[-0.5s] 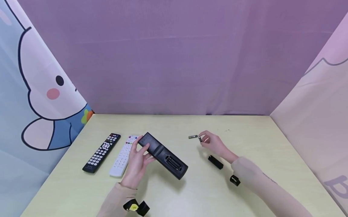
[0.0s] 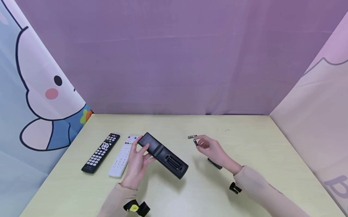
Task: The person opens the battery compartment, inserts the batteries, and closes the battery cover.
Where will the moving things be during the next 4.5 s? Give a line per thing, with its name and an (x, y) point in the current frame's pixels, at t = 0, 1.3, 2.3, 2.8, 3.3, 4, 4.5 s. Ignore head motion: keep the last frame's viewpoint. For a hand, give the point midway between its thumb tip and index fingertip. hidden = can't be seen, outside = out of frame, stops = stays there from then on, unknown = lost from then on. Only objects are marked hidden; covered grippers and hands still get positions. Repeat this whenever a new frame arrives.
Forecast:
small battery: (196, 143) (183, 158) (179, 160) (179, 162) (178, 164) stops
right hand: (194, 143) (183, 160) (181, 163) (180, 166) (183, 166) (182, 170) (182, 171)

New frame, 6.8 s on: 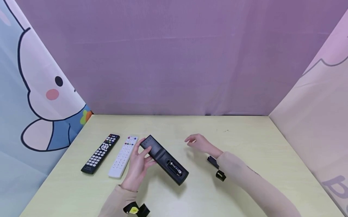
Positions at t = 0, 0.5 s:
right hand: (186, 143) (191, 137)

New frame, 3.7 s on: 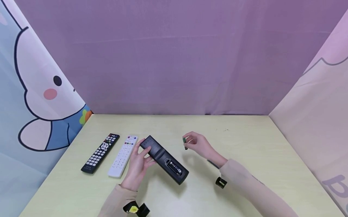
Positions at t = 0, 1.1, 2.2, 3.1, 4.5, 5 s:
small battery: (185, 143) (177, 156) (175, 163) (175, 166) stops
right hand: (182, 141) (174, 155) (171, 162) (171, 168) (173, 172) (172, 173)

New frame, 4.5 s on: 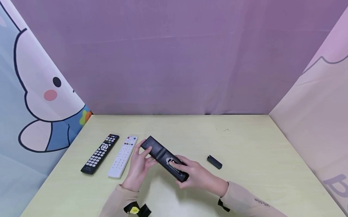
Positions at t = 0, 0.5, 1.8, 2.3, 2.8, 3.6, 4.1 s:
right hand: (173, 173) (172, 174) (202, 159) (207, 158) (208, 159) (210, 161) (207, 158)

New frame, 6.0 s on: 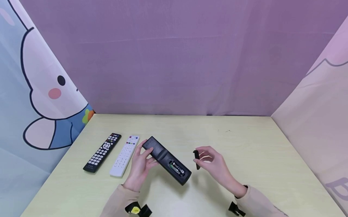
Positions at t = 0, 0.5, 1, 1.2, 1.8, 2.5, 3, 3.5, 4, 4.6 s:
black battery cover: (197, 159) (189, 161) (184, 163) (183, 163) (181, 165) (180, 167) (180, 168) (179, 170) stops
right hand: (194, 155) (185, 159) (181, 161) (180, 162) (177, 164) (175, 167) (174, 168) (173, 173) stops

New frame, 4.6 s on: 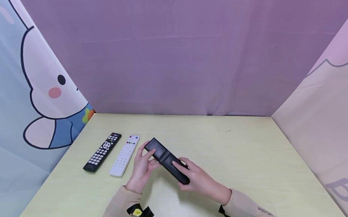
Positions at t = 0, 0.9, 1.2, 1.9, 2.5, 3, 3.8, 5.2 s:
black remote control: (167, 161) (165, 158) (166, 158) (168, 158) (168, 162) (167, 161) (158, 162) (148, 159)
right hand: (175, 174) (178, 172) (178, 172) (181, 171) (180, 173) (179, 174) (197, 174) (216, 167)

